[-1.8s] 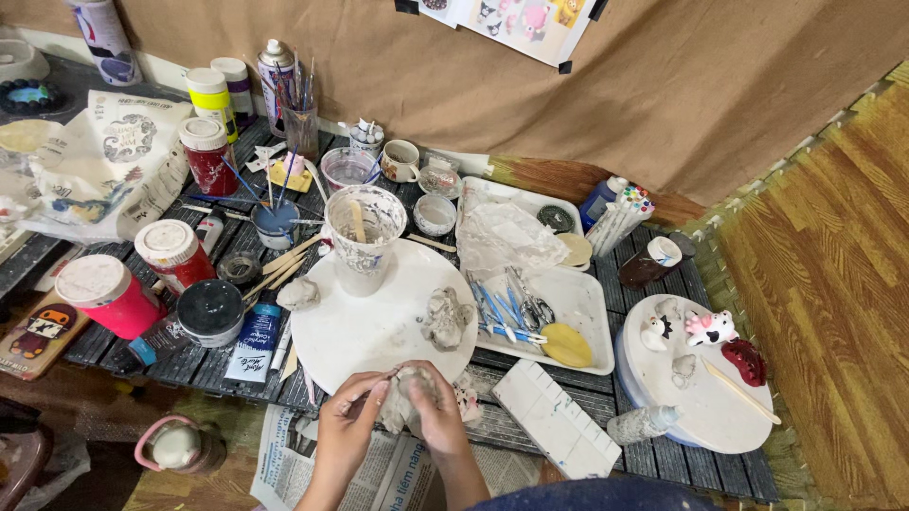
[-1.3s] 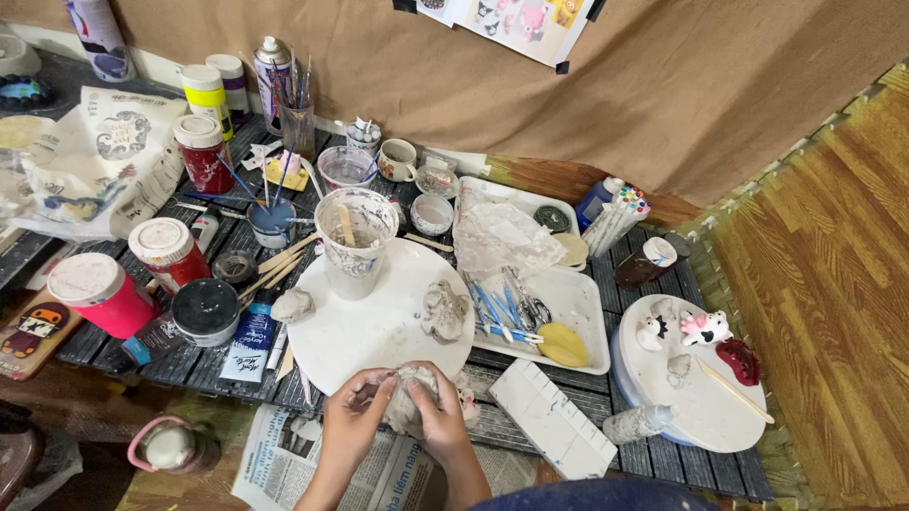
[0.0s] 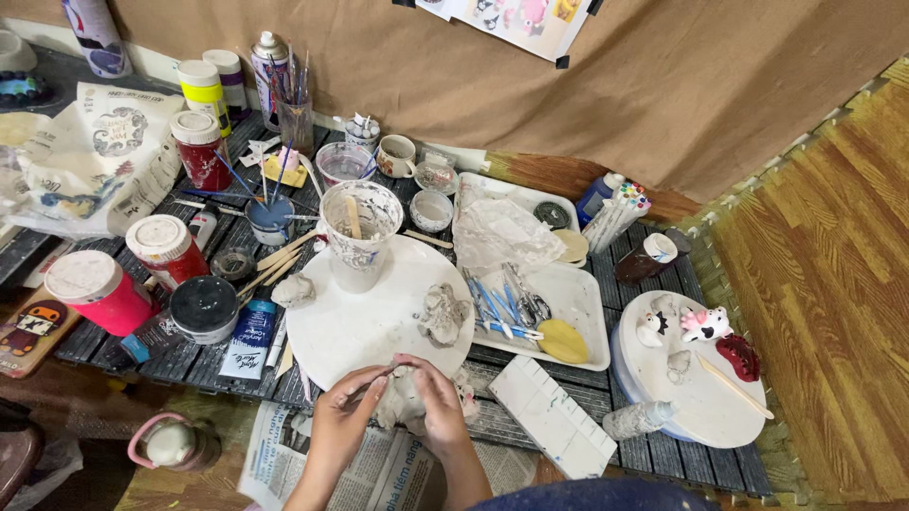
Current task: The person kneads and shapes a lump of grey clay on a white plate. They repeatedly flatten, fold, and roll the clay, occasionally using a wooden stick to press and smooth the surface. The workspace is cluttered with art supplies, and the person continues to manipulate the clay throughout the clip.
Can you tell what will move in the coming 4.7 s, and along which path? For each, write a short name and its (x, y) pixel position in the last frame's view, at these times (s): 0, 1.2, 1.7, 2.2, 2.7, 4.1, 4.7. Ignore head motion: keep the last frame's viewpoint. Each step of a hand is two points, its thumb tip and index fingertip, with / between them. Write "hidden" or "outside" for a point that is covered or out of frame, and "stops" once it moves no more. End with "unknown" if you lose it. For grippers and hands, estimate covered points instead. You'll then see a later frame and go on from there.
large grey clay lump: (399, 396) (384, 398) (383, 397) (375, 379) (377, 389) (390, 396) (392, 399)
left hand: (381, 385)/(386, 370) (375, 389)/(369, 373) (375, 390)/(369, 371) (374, 387)/(369, 363) (382, 390)/(372, 369) (391, 388)/(386, 375) (388, 393)/(385, 380)
right hand: (420, 370)/(400, 361) (402, 383)/(403, 361) (398, 390)/(403, 370) (406, 378)/(407, 368) (400, 383)/(398, 376) (407, 384)/(404, 378) (401, 389)/(399, 387)

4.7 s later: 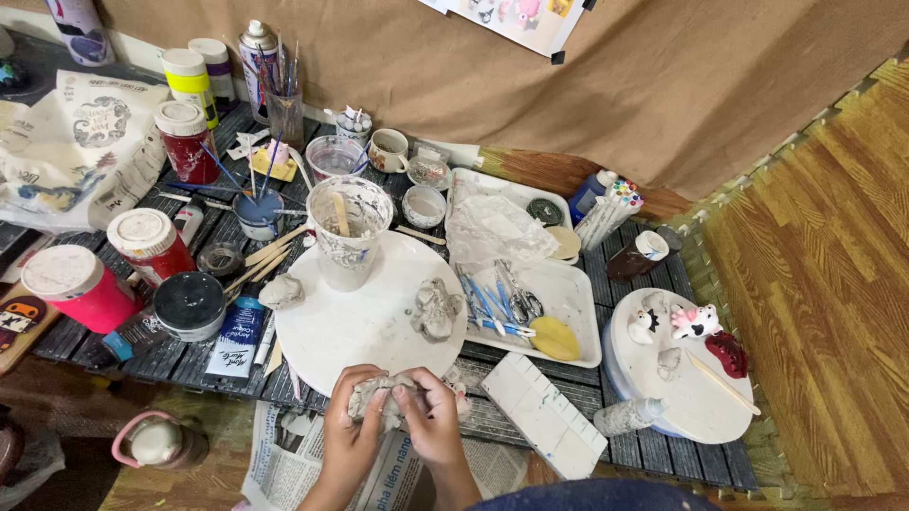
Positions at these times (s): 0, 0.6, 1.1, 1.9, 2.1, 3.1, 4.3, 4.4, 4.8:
large grey clay lump: (386, 397) (387, 394) (388, 395) (385, 406) (384, 402) (402, 407) (409, 396) (406, 395) (393, 394)
left hand: (383, 392)/(380, 379) (361, 383)/(388, 373) (379, 392)/(382, 368) (372, 395)/(378, 383) (369, 388)/(377, 370) (386, 412)/(379, 414) (395, 407)/(387, 402) (388, 402)/(377, 401) (380, 394)/(380, 387)
right hand: (395, 388)/(393, 386) (404, 382)/(400, 371) (401, 381)/(398, 369) (394, 394)/(394, 384) (401, 384)/(399, 382) (403, 393)/(398, 387) (422, 378)/(422, 372) (419, 384)/(417, 368) (400, 396)/(406, 372)

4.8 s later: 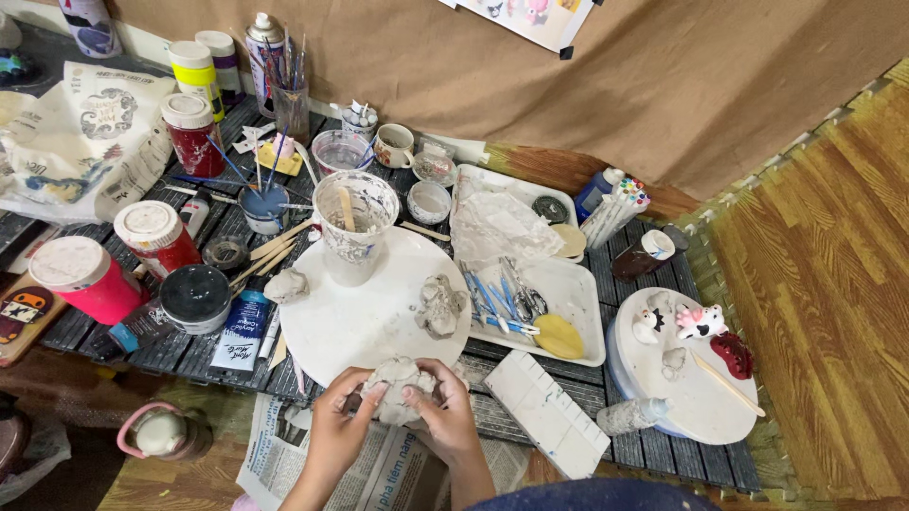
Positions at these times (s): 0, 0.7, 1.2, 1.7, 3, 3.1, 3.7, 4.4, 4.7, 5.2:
large grey clay lump: (396, 389) (406, 386) (404, 386) (409, 385) (356, 367) (355, 367) (376, 364) (388, 345) (377, 346) (381, 347)
left hand: (383, 389)/(383, 382) (386, 394)/(380, 358) (382, 392)/(380, 378) (391, 400)/(388, 372) (369, 385)/(340, 358) (369, 385)/(340, 358) (383, 406)/(375, 370) (370, 330)/(365, 306) (376, 371)/(363, 327) (383, 375)/(374, 332)
right hand: (403, 391)/(410, 368) (424, 376)/(421, 356) (402, 384)/(409, 362) (424, 367)/(423, 350) (351, 325)/(343, 322) (348, 324)/(343, 322) (385, 303)/(376, 298) (418, 339)/(424, 323) (390, 332)/(390, 313) (406, 364)/(390, 336)

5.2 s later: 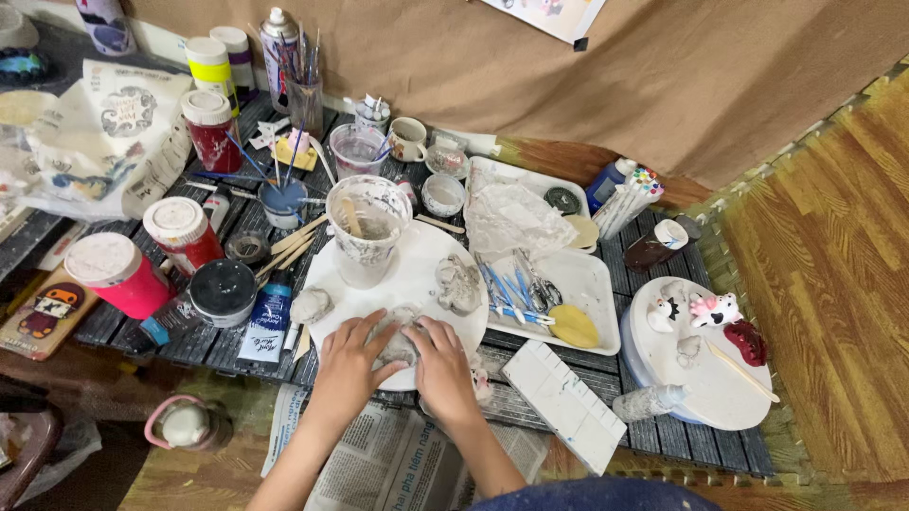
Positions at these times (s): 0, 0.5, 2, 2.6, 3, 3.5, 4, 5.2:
left hand: (402, 368)/(393, 325) (403, 372)/(388, 318) (405, 369)/(413, 346) (405, 372)/(404, 357) (396, 370)/(377, 336) (390, 368)/(386, 348) (405, 337)/(407, 313) (404, 283)/(406, 269)
right hand: (424, 357)/(408, 329) (417, 359)/(403, 337) (436, 356)/(437, 336) (438, 363)/(435, 344) (411, 365)/(416, 351) (403, 368)/(408, 359) (443, 345)/(446, 319) (453, 362)/(454, 328)

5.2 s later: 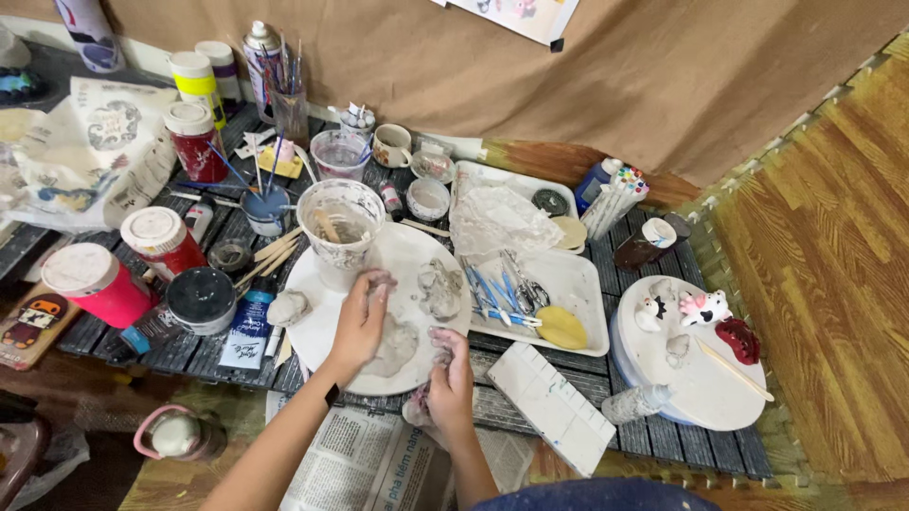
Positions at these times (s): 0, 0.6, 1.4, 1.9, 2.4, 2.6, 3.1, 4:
large grey clay lump: (392, 348) (395, 345) (397, 342) (392, 341) (376, 346) (372, 350) (375, 351) (369, 359)
left hand: (384, 286)/(387, 273) (380, 291)/(385, 285) (397, 357)/(383, 313) (400, 361)/(382, 307) (382, 382)/(356, 333) (382, 377)/(349, 333) (381, 367)/(366, 320) (358, 356)/(361, 342)
right hand: (438, 365)/(438, 331) (420, 373)/(413, 345) (422, 361)/(411, 334) (416, 362)/(407, 333) (402, 366)/(398, 330) (404, 363)/(395, 335) (399, 358)/(389, 330) (402, 356)/(400, 337)

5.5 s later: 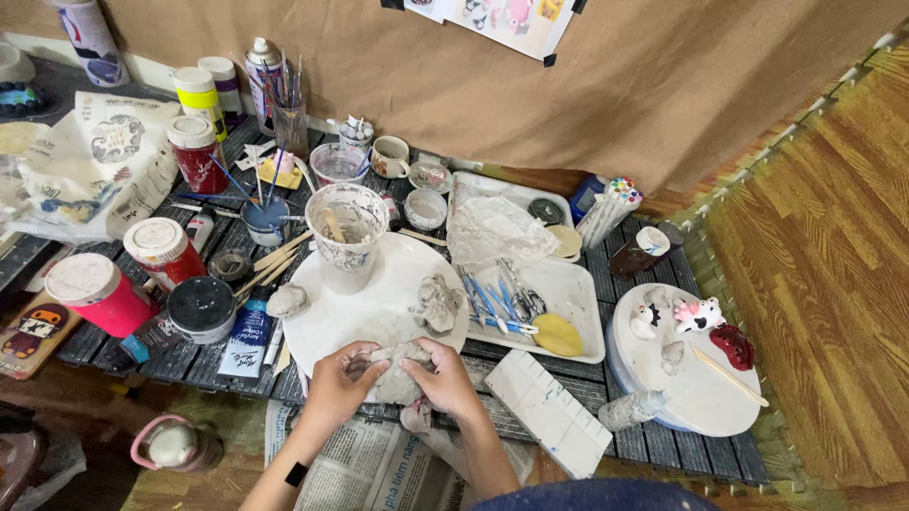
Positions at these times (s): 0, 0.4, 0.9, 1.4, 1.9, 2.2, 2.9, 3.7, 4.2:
large grey clay lump: (393, 372) (395, 372) (394, 374) (397, 374) (396, 373) (398, 373) (390, 370) (387, 343) (373, 357)
left hand: (384, 367)/(381, 353) (382, 365)/(381, 343) (391, 377)/(374, 335) (390, 361)/(391, 350) (389, 365)/(389, 351) (392, 369)/(387, 344) (379, 366)/(381, 360) (360, 352)/(348, 320) (354, 372)/(354, 340)
right hand: (399, 363)/(398, 350) (413, 354)/(403, 344) (395, 362)/(399, 355) (410, 350)/(405, 350) (398, 373)/(403, 346) (400, 371)/(402, 343) (398, 381)/(398, 342) (418, 351)/(421, 327) (416, 372)/(408, 358)

